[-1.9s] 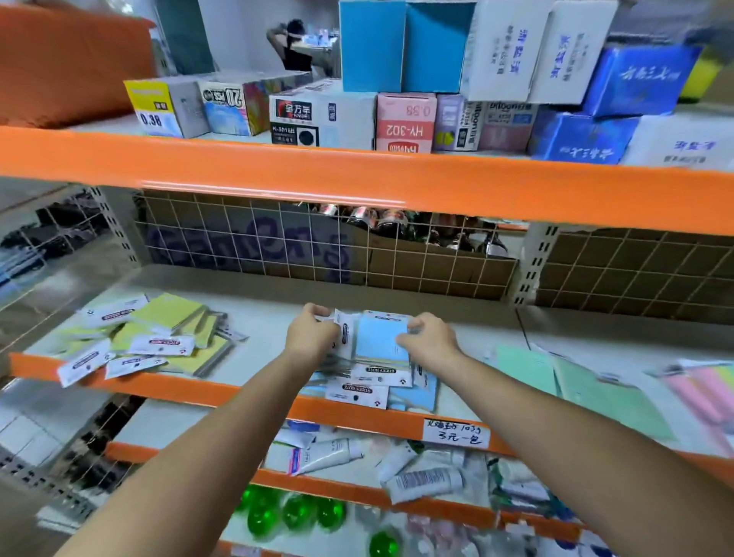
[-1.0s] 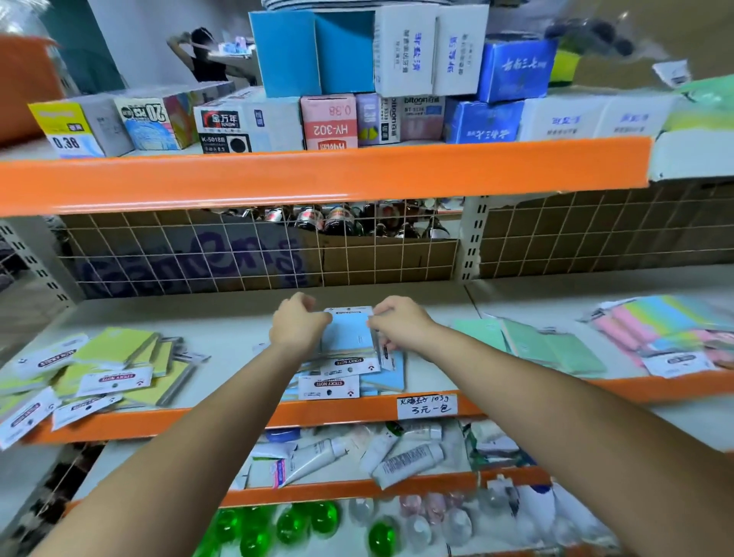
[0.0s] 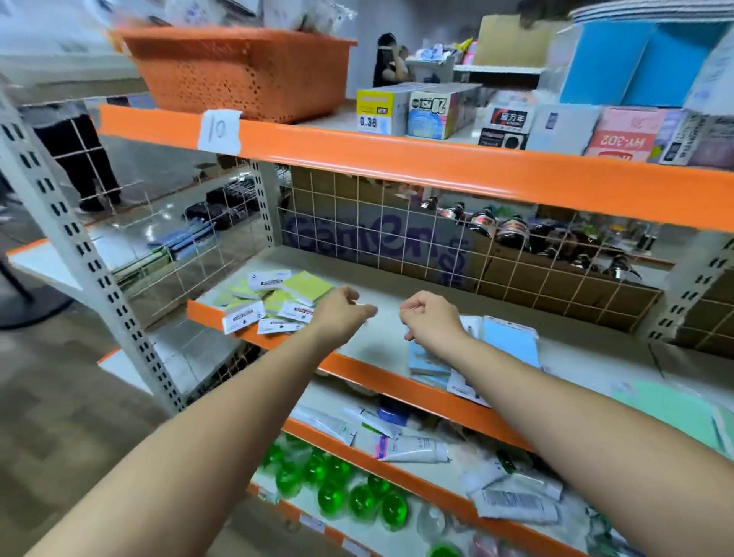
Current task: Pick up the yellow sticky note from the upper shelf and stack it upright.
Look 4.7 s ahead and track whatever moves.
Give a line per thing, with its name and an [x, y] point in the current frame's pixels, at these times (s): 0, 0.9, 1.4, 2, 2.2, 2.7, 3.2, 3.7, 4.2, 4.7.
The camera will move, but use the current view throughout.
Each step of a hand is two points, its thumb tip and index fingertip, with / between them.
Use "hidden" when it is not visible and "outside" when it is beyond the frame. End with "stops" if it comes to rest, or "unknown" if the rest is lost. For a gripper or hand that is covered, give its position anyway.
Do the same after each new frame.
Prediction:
yellow sticky note pack: [306, 287] [306, 287] [311, 285] [301, 243] [294, 240] [302, 246] [310, 234] stops
left hand: [373, 305]/[357, 296] [282, 269]/[294, 254] [305, 301]/[320, 269] [308, 270]/[297, 251] [312, 266]/[294, 246] [301, 245]/[308, 236] [312, 245]/[320, 223] [314, 231]/[321, 229] [316, 225]/[320, 224] [314, 240]/[318, 235]
right hand: [406, 311]/[400, 312] [304, 301]/[319, 306] [304, 303]/[329, 284] [328, 259]/[336, 276] [312, 255]/[308, 263] [327, 251]/[338, 251] [333, 247]/[351, 229] [337, 251]/[344, 237] [344, 249]/[346, 248] [343, 249]/[354, 250]

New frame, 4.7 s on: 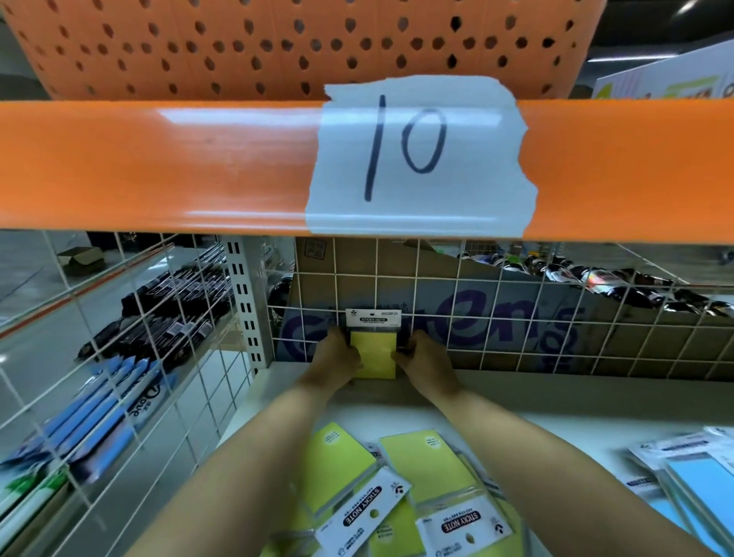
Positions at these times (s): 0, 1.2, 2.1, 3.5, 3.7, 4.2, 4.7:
yellow sticky note pack: [374, 346] [387, 334] [387, 334] hidden hidden hidden hidden
yellow sticky note pack: [344, 477] [349, 454] [369, 365] [366, 353] stops
left hand: [345, 349]/[341, 337] [320, 415]/[335, 395] [349, 382]/[344, 374] [351, 390]/[344, 361] [349, 391]/[348, 370] [293, 406]/[287, 411] [294, 467]/[269, 482]
right hand: [394, 353]/[408, 350] [340, 427]/[344, 413] [377, 387]/[388, 389] [388, 385]/[406, 338] [393, 390]/[397, 379] [373, 402]/[375, 410] [320, 468]/[338, 479]

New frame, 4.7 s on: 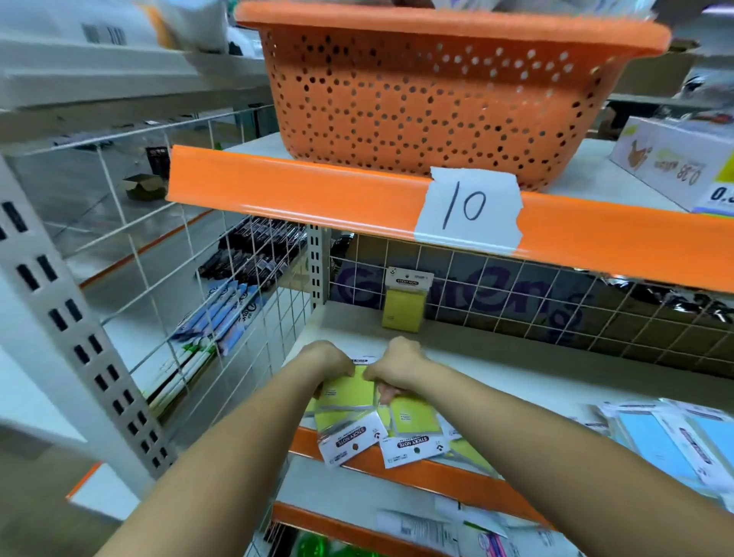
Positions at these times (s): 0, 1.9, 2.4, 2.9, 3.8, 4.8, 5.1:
yellow sticky note pack: [347, 388] [397, 296] [409, 283] [409, 283] [409, 283] [409, 283] hidden
yellow sticky note pack: [451, 392] [451, 392] [451, 392] [451, 392] [481, 372] [407, 311] [405, 302]
left hand: [349, 370]/[332, 376] [403, 339]/[396, 317] [431, 350]/[414, 344] [455, 366]/[436, 360] [452, 368]/[450, 329] [388, 321]/[386, 315] [392, 321]/[391, 309]

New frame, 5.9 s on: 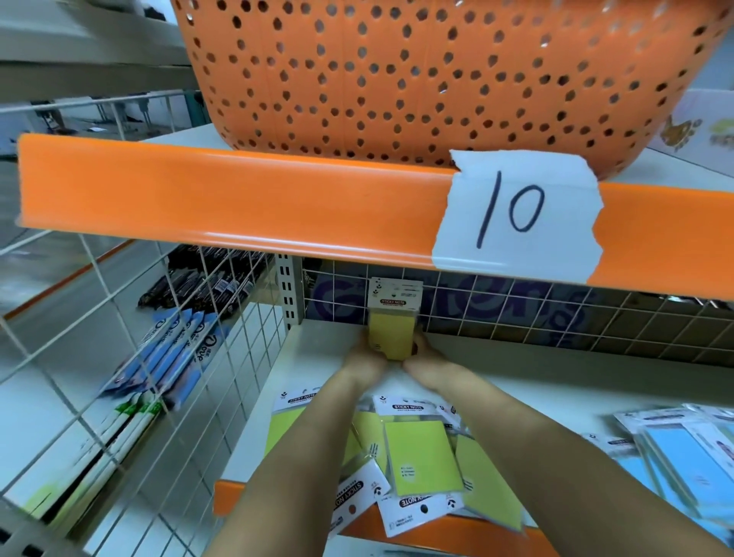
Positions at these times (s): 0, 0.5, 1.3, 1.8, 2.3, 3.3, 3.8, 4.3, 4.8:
yellow sticky note pack: [487, 432] [487, 432] [503, 423] [439, 356] [395, 331] [391, 334] [393, 335] [402, 342] [402, 342]
left hand: [389, 357]/[377, 336] [421, 379]/[418, 384] [452, 437]/[447, 431] [423, 365]/[415, 375] [386, 356]/[377, 345] [375, 360]/[371, 326] [378, 362]/[350, 329] [379, 387]/[372, 391] [412, 439]/[390, 438]
right hand: [402, 358]/[407, 324] [484, 380]/[488, 401] [504, 408]/[512, 408] [453, 359]/[451, 347] [404, 354]/[403, 339] [401, 359]/[404, 338] [414, 372]/[418, 335] [428, 405]/[446, 415] [419, 458]/[456, 453]

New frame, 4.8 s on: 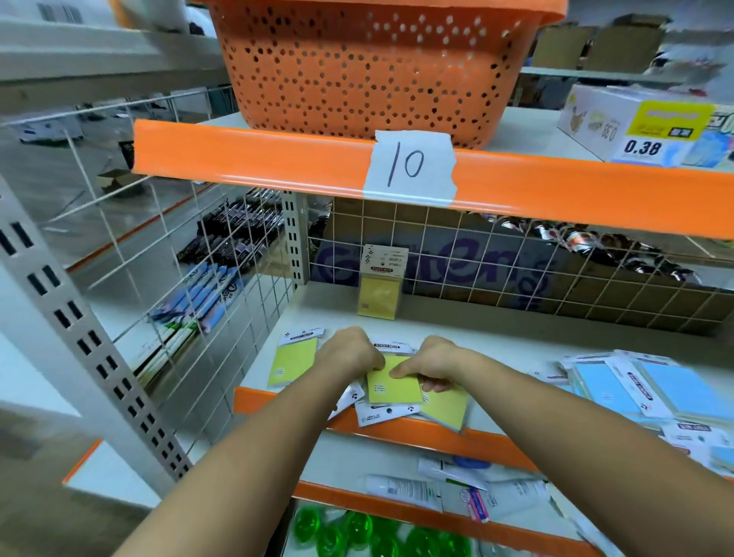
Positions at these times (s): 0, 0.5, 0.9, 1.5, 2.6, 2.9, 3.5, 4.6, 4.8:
yellow sticky note pack: [393, 378] [392, 339] [389, 304] [378, 293] [375, 292] [375, 292] [375, 292] hidden hidden
yellow sticky note pack: [294, 358] [294, 358] [294, 358] [294, 358] [294, 358] [294, 358] [302, 357] [375, 285] [375, 285]
left hand: [384, 361]/[367, 358] [385, 322]/[358, 310] [366, 312]/[369, 314] [366, 304]/[355, 278] [352, 303]/[353, 305] [311, 309]/[311, 315] [302, 342]/[285, 348] [385, 309]/[367, 297] [380, 313]/[367, 295]
right hand: [390, 377]/[418, 373] [395, 335]/[412, 335] [397, 306]/[403, 302] [386, 301]/[394, 282] [402, 325]/[397, 322] [380, 322]/[383, 327] [326, 352]/[323, 360] [381, 310]/[398, 296] [383, 313]/[403, 289]

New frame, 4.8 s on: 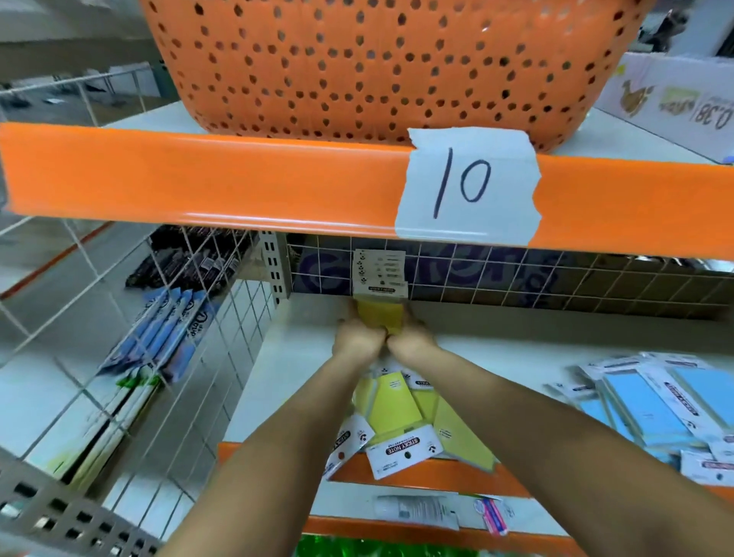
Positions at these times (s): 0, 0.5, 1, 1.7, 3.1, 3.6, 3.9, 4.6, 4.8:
yellow sticky note pack: [349, 438] [349, 438] [349, 438] [349, 438] [352, 369] [369, 313] [375, 313] [376, 321] [376, 322]
left hand: [382, 331]/[363, 309] [366, 335]/[361, 328] [358, 336]/[355, 333] [346, 334]/[334, 325] [335, 360]/[338, 352] [356, 312]/[355, 304] [354, 325]/[351, 310] [359, 337]/[352, 302] [356, 337]/[342, 303]
right hand: [384, 330]/[403, 298] [388, 337]/[396, 304] [399, 346]/[397, 318] [400, 350]/[407, 324] [356, 325]/[360, 331] [380, 329]/[387, 321] [394, 339]/[384, 325] [398, 353]/[392, 347] [399, 354]/[402, 329]

